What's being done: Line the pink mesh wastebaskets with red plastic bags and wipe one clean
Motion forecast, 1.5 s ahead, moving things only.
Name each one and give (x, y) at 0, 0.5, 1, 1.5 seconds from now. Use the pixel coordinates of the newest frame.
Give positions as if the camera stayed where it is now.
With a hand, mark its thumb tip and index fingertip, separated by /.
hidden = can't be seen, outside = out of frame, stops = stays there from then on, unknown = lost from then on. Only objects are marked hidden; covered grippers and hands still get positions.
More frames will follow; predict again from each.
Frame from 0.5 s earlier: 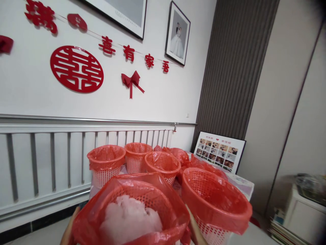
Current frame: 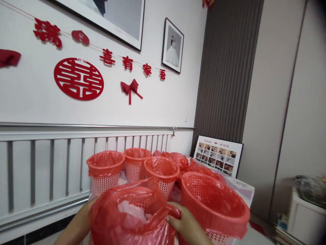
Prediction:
red plastic bag of white waste: (133, 218) (136, 218) (133, 227) (132, 218)
left hand: (108, 202)/(110, 201) (110, 193)/(113, 187) (97, 214)/(103, 217) unknown
right hand: (165, 217)/(161, 206) (167, 200)/(166, 198) (169, 221)/(166, 223) (149, 196)/(153, 195)

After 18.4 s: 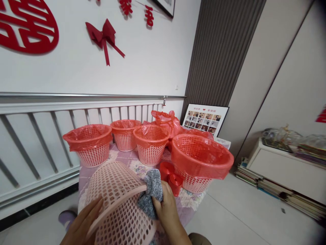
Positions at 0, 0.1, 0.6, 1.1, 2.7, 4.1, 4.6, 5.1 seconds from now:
pink mesh wastebasket: (120, 206) (120, 206) (118, 208) (121, 210) (122, 205) (114, 209) (121, 202) (118, 205)
gray-blue cleaning cloth: (151, 193) (153, 195) (153, 219) (149, 193) (143, 190) (148, 219) (141, 180) (136, 181)
left hand: (92, 224)/(100, 203) (92, 224)/(99, 204) (87, 227)/(93, 205) (92, 228)/(97, 208) (89, 232)/(94, 212) (79, 238)/(89, 215) (90, 227)/(95, 206) (91, 222)/(98, 200)
right hand: (155, 195)/(154, 184) (156, 196)/(155, 186) (157, 207)/(157, 200) (156, 197)/(150, 183) (153, 196)/(145, 185) (153, 208)/(153, 199) (149, 186)/(142, 176) (144, 187)/(138, 175)

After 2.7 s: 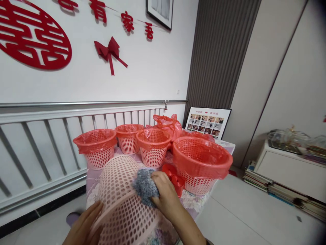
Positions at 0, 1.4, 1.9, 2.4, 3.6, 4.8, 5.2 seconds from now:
pink mesh wastebasket: (126, 201) (119, 205) (126, 198) (123, 200) hidden (115, 207) (124, 205)
gray-blue cleaning cloth: (145, 186) (151, 217) (143, 178) (138, 180) (148, 184) (147, 221) (147, 188)
left hand: (98, 223)/(103, 205) (89, 230)/(98, 208) (98, 219)/(103, 200) (99, 215)/(105, 195) unknown
right hand: (154, 192)/(147, 182) (155, 206)/(156, 199) (151, 183)/(144, 174) (146, 186)/(140, 174) (151, 185)/(147, 177) (150, 211)/(150, 204) (151, 192)/(146, 183)

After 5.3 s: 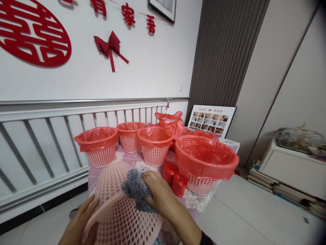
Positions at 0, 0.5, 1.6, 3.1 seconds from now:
gray-blue cleaning cloth: (137, 189) (150, 200) (143, 193) (144, 194)
right hand: (148, 193)/(140, 185) (154, 201)/(151, 187) (151, 198)/(143, 187) (153, 199)/(145, 189)

